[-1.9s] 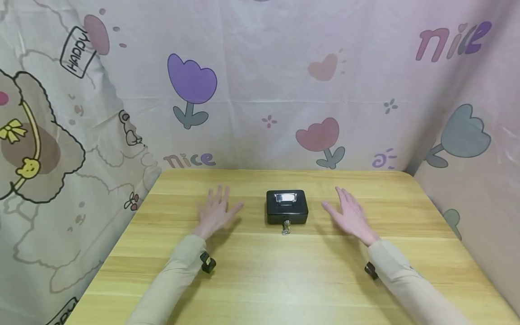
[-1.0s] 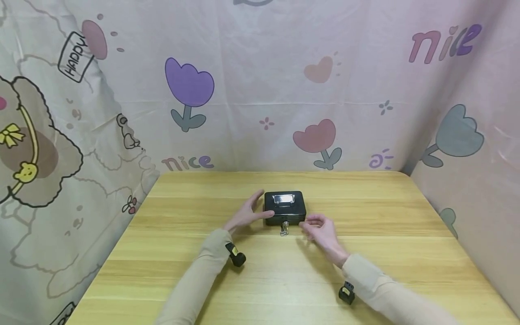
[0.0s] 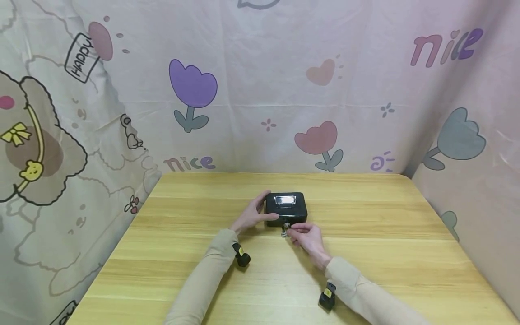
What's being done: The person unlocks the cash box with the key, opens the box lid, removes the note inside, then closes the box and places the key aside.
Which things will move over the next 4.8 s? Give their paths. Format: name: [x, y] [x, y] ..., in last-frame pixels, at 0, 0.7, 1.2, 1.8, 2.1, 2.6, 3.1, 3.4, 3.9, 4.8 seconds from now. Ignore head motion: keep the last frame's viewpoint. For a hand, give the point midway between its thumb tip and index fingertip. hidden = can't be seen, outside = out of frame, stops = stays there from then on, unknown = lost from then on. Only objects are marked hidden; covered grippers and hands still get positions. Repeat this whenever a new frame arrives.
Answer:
right hand: [284, 233] [284, 234] [284, 234] [289, 234] [293, 231] [300, 215] [297, 210] stops

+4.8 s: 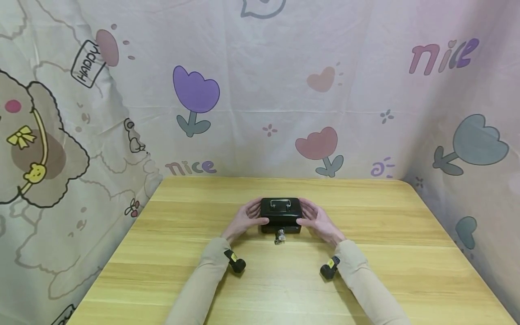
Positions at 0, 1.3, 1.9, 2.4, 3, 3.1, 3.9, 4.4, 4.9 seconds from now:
left hand: [260, 210] [257, 198] [258, 199] [263, 207] [265, 215] stops
right hand: [295, 211] [296, 197] [295, 198] [296, 199] [294, 205] [292, 206] [275, 218] stops

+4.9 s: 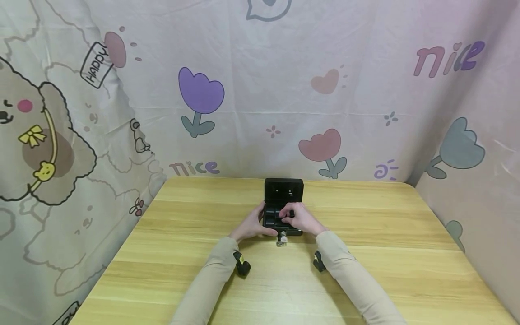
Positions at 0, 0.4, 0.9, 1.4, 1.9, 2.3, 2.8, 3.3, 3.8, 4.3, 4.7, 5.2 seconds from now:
black coin tray: [283, 218] [282, 217] [282, 216] [284, 213] [301, 213] [318, 210] [329, 205] stops
right hand: [276, 221] [276, 221] [276, 220] [278, 218] [296, 218] [315, 215] [326, 210] [327, 209] [326, 210] [326, 210] [325, 209] [313, 210]

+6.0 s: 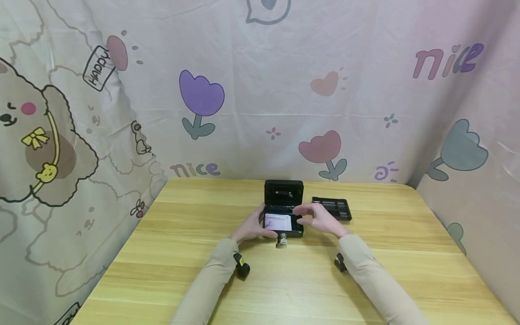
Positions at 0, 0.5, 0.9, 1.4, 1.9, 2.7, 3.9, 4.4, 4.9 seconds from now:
folded purple banknote: [278, 222] [278, 222] [278, 222] [278, 222] [278, 223] [277, 222] [277, 218] [282, 215] [298, 219]
right hand: [291, 217] [277, 217] [270, 217] [269, 218] [268, 221] [270, 217] [272, 210] [278, 208] [293, 210]

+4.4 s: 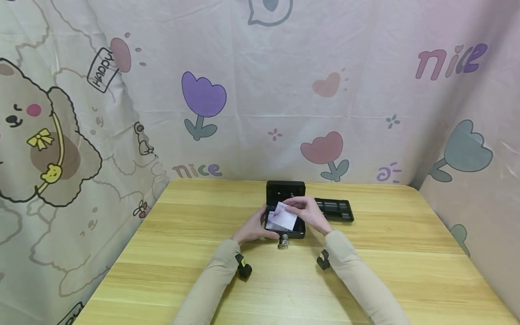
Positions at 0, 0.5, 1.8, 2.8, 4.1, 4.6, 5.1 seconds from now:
folded purple banknote: [284, 216] [300, 219] [326, 232] stops
right hand: [280, 208] [295, 211] [322, 226] [322, 231] [321, 230] [320, 229] [314, 216]

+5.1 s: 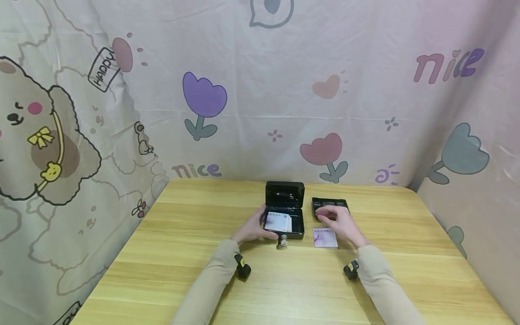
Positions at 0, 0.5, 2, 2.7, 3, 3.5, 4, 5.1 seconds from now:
right hand: [313, 217] [296, 213] [276, 216] [272, 220] stops

